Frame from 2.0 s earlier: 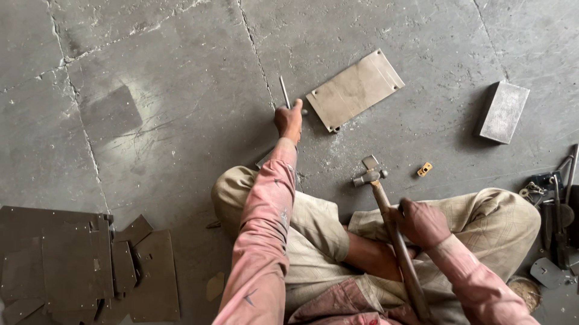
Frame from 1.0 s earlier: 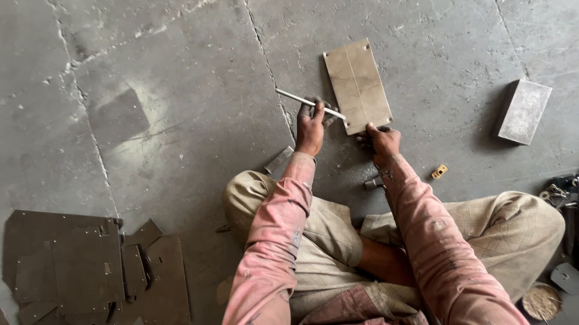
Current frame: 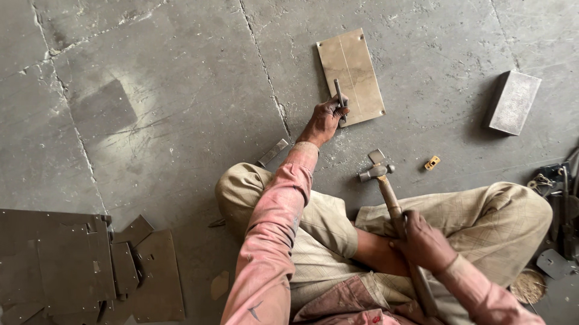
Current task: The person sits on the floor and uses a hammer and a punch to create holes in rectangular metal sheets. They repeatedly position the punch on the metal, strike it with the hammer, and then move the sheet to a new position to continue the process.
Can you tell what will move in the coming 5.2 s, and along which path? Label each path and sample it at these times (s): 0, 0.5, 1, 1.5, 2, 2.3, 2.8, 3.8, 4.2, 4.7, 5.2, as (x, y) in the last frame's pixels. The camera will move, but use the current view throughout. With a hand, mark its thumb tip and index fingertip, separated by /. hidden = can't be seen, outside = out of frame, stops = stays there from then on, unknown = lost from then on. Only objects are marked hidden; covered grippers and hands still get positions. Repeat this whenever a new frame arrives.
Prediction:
rectangular metal sheet with corner holes: (350, 78) (350, 78) (350, 78) (350, 78) (350, 78) (350, 78) (371, 132) (357, 80) stops
thin steel punch: (340, 99) (350, 112) (350, 108) (345, 107) (340, 108) (317, 91) (356, 102) (337, 97) (342, 101) (346, 102) (353, 114)
ball-peen hammer: (402, 230) (574, 196) (561, 157) (421, 160) (411, 169) (400, 233) (394, 239) (394, 239) (394, 239) (403, 241) (556, 183)
left hand: (348, 108)/(347, 101) (351, 117)/(356, 112) (345, 111)/(357, 104) (348, 114)/(350, 107) (344, 106)/(344, 104) (335, 98)/(328, 107) (343, 97)/(339, 99) (347, 105)/(347, 96) (349, 110)/(349, 101) (350, 111)/(352, 104) (351, 114)/(362, 107)
right hand: (394, 227)/(403, 215) (547, 205)/(517, 202) (490, 183)/(506, 175) (422, 193)/(439, 184) (414, 197)/(423, 190) (391, 237)/(389, 233) (406, 148)/(416, 124) (383, 106)/(381, 107) (384, 103)/(387, 102) (391, 235)/(398, 224) (549, 181)/(515, 179)

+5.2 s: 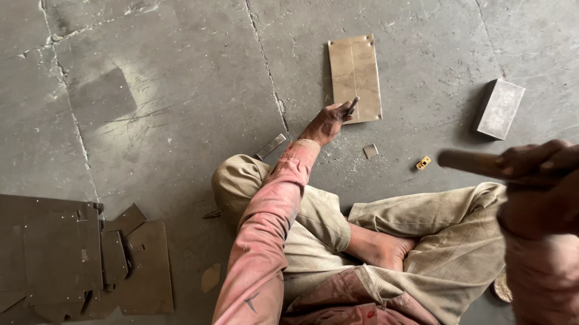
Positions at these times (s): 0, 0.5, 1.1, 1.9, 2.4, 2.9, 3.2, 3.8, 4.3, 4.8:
rectangular metal sheet with corner holes: (355, 79) (355, 79) (355, 79) (314, 55) (288, 68) (306, 69) (307, 66) (308, 62) (310, 62) (315, 97)
thin steel punch: (350, 108) (346, 109) (324, 85) (323, 168) stops
ball-peen hammer: (543, 170) (539, 173) (402, 219) (386, 234) (386, 234) (401, 226) (412, 141) (393, 134) (395, 127) (410, 125)
steel block: (500, 109) (500, 109) (500, 109) (501, 103) (355, 105) stops
left hand: (348, 109)/(359, 103) (344, 109)/(354, 107) (326, 100)/(326, 106) (302, 71)/(301, 73) (296, 81)/(274, 83) (317, 80)/(287, 84) (318, 79)/(287, 82) (319, 75)/(285, 79) (321, 77)/(293, 81) (308, 91)/(289, 92)
right hand: (537, 168)/(505, 168) (482, 171)/(453, 165) (395, 219)/(394, 224) (463, 127)/(493, 102) (349, 137)/(366, 106) (397, 234)/(398, 220) (399, 159)/(410, 150) (402, 146)/(406, 138) (396, 142)/(406, 132) (407, 147)/(418, 136)

